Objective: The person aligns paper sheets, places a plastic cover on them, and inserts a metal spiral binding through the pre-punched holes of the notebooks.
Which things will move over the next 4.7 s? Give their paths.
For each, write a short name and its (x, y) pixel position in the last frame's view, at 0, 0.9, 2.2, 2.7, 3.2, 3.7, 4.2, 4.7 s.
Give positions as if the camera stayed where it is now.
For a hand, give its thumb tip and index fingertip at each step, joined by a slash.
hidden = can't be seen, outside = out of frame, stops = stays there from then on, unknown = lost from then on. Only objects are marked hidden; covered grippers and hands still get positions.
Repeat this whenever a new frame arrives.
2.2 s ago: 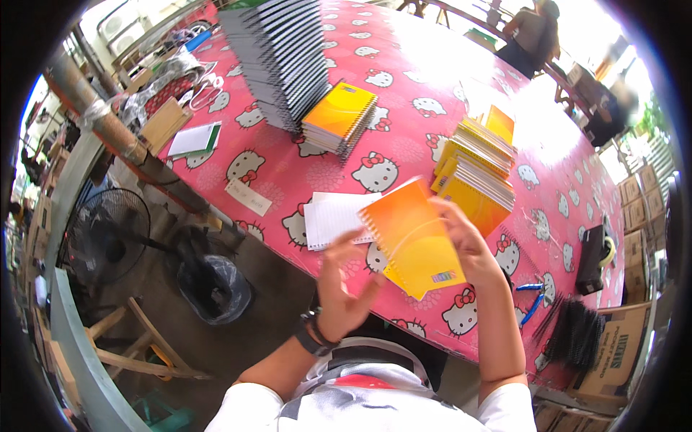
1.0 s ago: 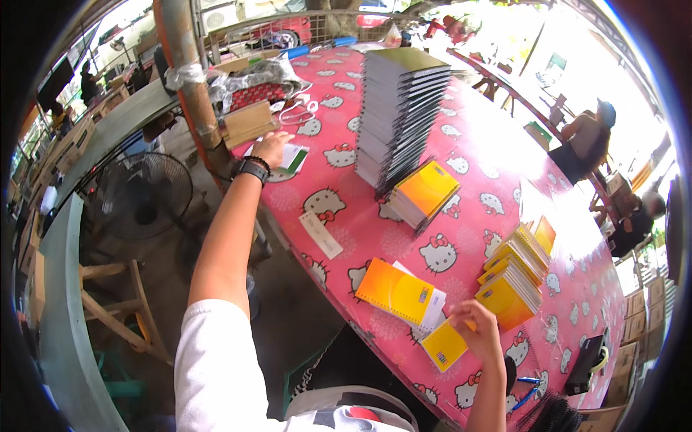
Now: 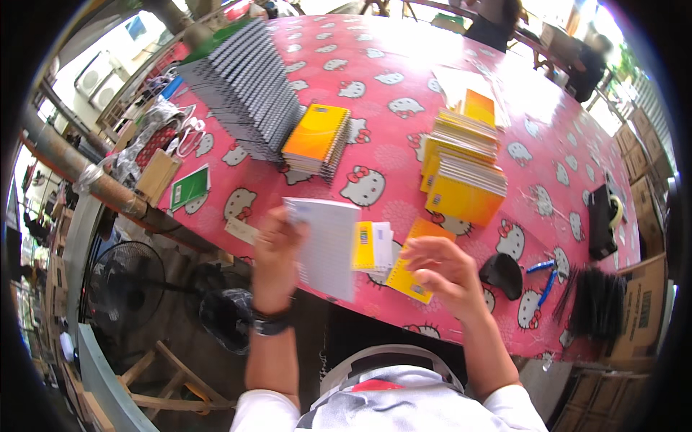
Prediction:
white lined paper stack: (323, 245) (436, 275) (440, 274) (427, 261) (449, 273) (429, 264) (425, 255) (417, 245)
thin bunch of white lined sheets: hidden hidden hidden (454, 265) (473, 272) (474, 271) (452, 252) (475, 251)
left hand: (304, 223)/(300, 216) (444, 299)/(439, 263) unknown
right hand: (413, 272)/(413, 250) (436, 281)/(446, 260) (439, 275)/(443, 260) (456, 273)/(476, 244) (454, 267)/(489, 231) (470, 257)/(470, 253) (439, 272)/(450, 258) (472, 257)/(470, 241)

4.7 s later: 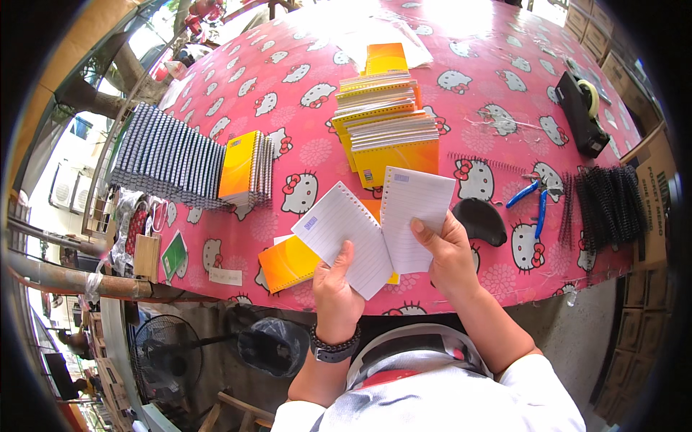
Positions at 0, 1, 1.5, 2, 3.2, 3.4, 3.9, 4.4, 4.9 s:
yellow-orange pocket notebook: (291, 262) (291, 262) (291, 262) (291, 262) (288, 270) (264, 273) (284, 255) (271, 268) (268, 278)
white punched paper sheets: (330, 242) (330, 242) (330, 242) (330, 242) (324, 254) (271, 233) (286, 239) (294, 257) (293, 272)
white lined paper stack: (343, 238) (267, 255) (282, 257) (193, 244) stops
thin bunch of white lined sheets: (415, 216) (429, 207) (411, 212) (428, 212) (431, 258) (434, 242) stops
left hand: (345, 242)/(352, 225) (264, 257)/(267, 241) (282, 266)/(275, 247) (196, 259)/(187, 247) (299, 273)/(289, 249) (270, 268)/(268, 249) (276, 273)/(231, 251) (287, 269)/(268, 264) (284, 282)/(275, 279)
right hand: (416, 223)/(410, 206) (445, 202)/(435, 188) (428, 206)/(415, 196) (443, 208)/(436, 192) (445, 253)/(443, 210) (441, 235)/(446, 200) (323, 254)/(325, 240) (320, 255)/(311, 236) (320, 266)/(315, 257)

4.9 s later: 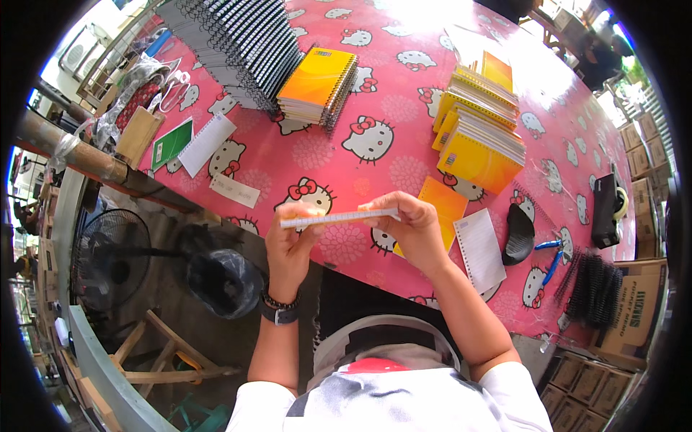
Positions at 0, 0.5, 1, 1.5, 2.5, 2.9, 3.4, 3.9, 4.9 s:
yellow-orange pocket notebook: (339, 217) (407, 260) (424, 284) (430, 275) (424, 285) (432, 282) (436, 285) (434, 285) (486, 285)
white punched paper sheets: (339, 219) (400, 268) (420, 288) (426, 280) (419, 293) (425, 286) (429, 288) (426, 287) hidden
thin bunch of white lined sheets: (480, 251) (480, 251) (478, 254) (482, 247) (452, 269) hidden hidden hidden hidden
left hand: (322, 226)/(310, 219) (391, 274)/(377, 259) (394, 286)/(392, 275) (380, 276)/(400, 270) (395, 285)/(396, 275) (411, 291)/(392, 253) (415, 291)/(406, 272) (414, 291)/(404, 275) (483, 301)/(501, 295)
right hand: (369, 224)/(369, 212) (426, 277)/(436, 262) (473, 246)/(471, 218) (498, 232)/(505, 224) (480, 280)/(490, 267) (455, 300)/(467, 264) (452, 299)/(464, 278) (448, 301)/(460, 289) (519, 191)/(521, 181)

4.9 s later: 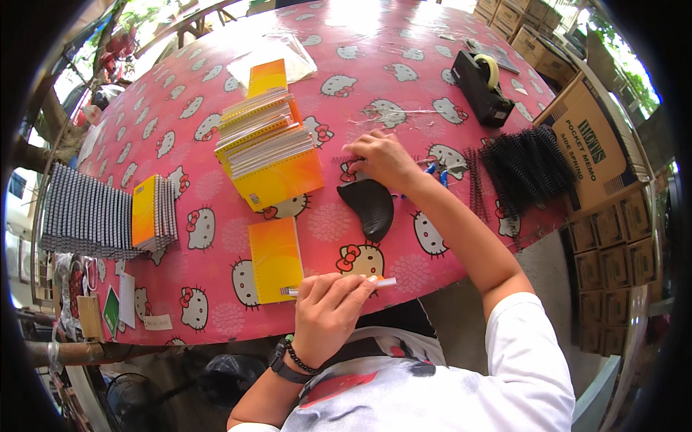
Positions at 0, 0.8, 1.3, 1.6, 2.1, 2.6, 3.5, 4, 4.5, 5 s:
yellow-orange pocket notebook: (342, 286) (341, 272) (343, 280) (344, 279) (343, 282) (353, 279) (362, 280) (373, 276) (364, 270) (339, 283)
black curved rubber pad: (369, 206) (369, 206) (369, 206) (368, 205) (394, 227) (404, 270) (389, 274) (363, 253) (339, 229) (339, 229)
black spiral binding coil: (384, 165) (424, 266) (417, 281) (419, 297) (422, 288) (429, 292) (398, 287) (402, 275) (377, 263) (364, 259)
left hand: (363, 295)/(372, 282) (369, 278)/(374, 267) (388, 285)/(388, 268) (399, 300)/(395, 281) (376, 290)/(369, 280) (375, 285)/(370, 263) (374, 283)/(349, 258) (371, 274)/(351, 258) (375, 269)/(357, 253) (343, 268)/(334, 258)
right hand: (359, 158)/(354, 148) (412, 272)/(402, 261) (406, 278)/(390, 249) (383, 227)/(350, 202) (413, 257)/(382, 228) (421, 274)/(396, 257) (425, 266)/(395, 251) (411, 264)/(384, 243) (371, 273)/(366, 241) (348, 265)/(345, 246)

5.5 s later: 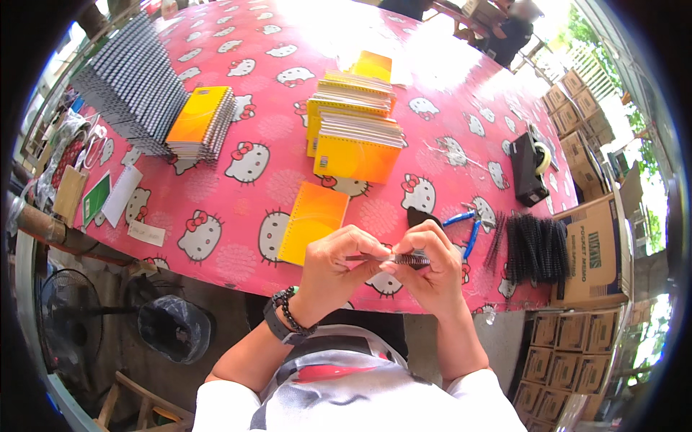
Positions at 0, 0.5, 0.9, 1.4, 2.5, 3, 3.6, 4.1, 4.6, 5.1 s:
yellow-orange pocket notebook: (387, 260) (356, 227) (201, 106) stops
yellow-orange pocket notebook: (314, 222) (314, 222) (314, 222) (314, 222) (354, 236) (362, 239) (358, 235) (357, 239) (354, 242) (349, 245)
black curved rubber pad: (422, 218) (422, 218) (422, 218) (422, 218) (422, 218) (422, 218) (422, 218) (422, 218) (422, 218) (449, 228)
black spiral binding coil: (398, 259) (375, 215) (223, 107) (225, 111) hidden hidden hidden hidden hidden hidden
black spiral binding coil: (494, 241) (494, 241) (494, 241) (494, 241) (494, 241) (496, 240) (499, 240) (432, 255) (416, 268) (424, 277)
left hand: (387, 261)/(384, 252) (331, 200)/(325, 177) (179, 123)/(171, 112) (240, 171)/(228, 148) (334, 244)/(333, 225) (377, 250)/(385, 239) (389, 253)/(390, 243) (387, 255)/(389, 248) (392, 265)/(399, 249) (391, 277)/(389, 258)
right hand: (384, 266)/(398, 247) (375, 245)/(394, 205) (416, 237)/(412, 220) (381, 196)/(378, 176) (371, 243)/(382, 218) (490, 223)/(490, 217) (508, 222)/(512, 215) (419, 260)/(417, 245) (408, 267)/(408, 231) (432, 260)/(436, 222)

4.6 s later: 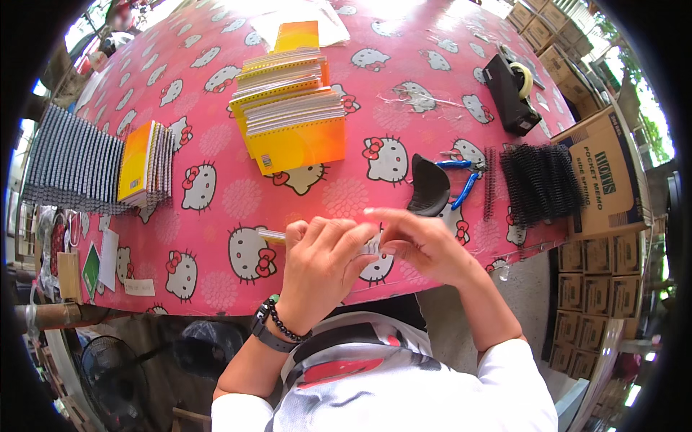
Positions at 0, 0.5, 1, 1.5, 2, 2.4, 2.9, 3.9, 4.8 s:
yellow-orange pocket notebook: (316, 240) (314, 242) (317, 246) (315, 247) (308, 242) (308, 242) (350, 238) (344, 250) (125, 169)
black curved rubber pad: (429, 186) (424, 190) (385, 232) (368, 248) (351, 240) (338, 239) (391, 180) (391, 180) (377, 184)
black spiral binding coil: (395, 248) (412, 255) (400, 269) (391, 272) (375, 258) (359, 260) (364, 228) (358, 244) (107, 154)
left hand: (368, 251)/(367, 234) (371, 263)/(363, 244) (344, 256)/(337, 242) (346, 254)/(327, 203) (300, 247)/(287, 228) (300, 246)/(294, 232) (329, 234)/(326, 219) (324, 243)/(321, 235) (78, 139)/(89, 124)
right hand: (388, 247)/(374, 209) (421, 225)/(414, 182) (388, 247)/(370, 227) (378, 255)/(356, 233) (356, 251)/(338, 228) (347, 252)/(325, 229) (351, 241)/(345, 210) (331, 249)/(338, 227) (379, 204)/(383, 157)

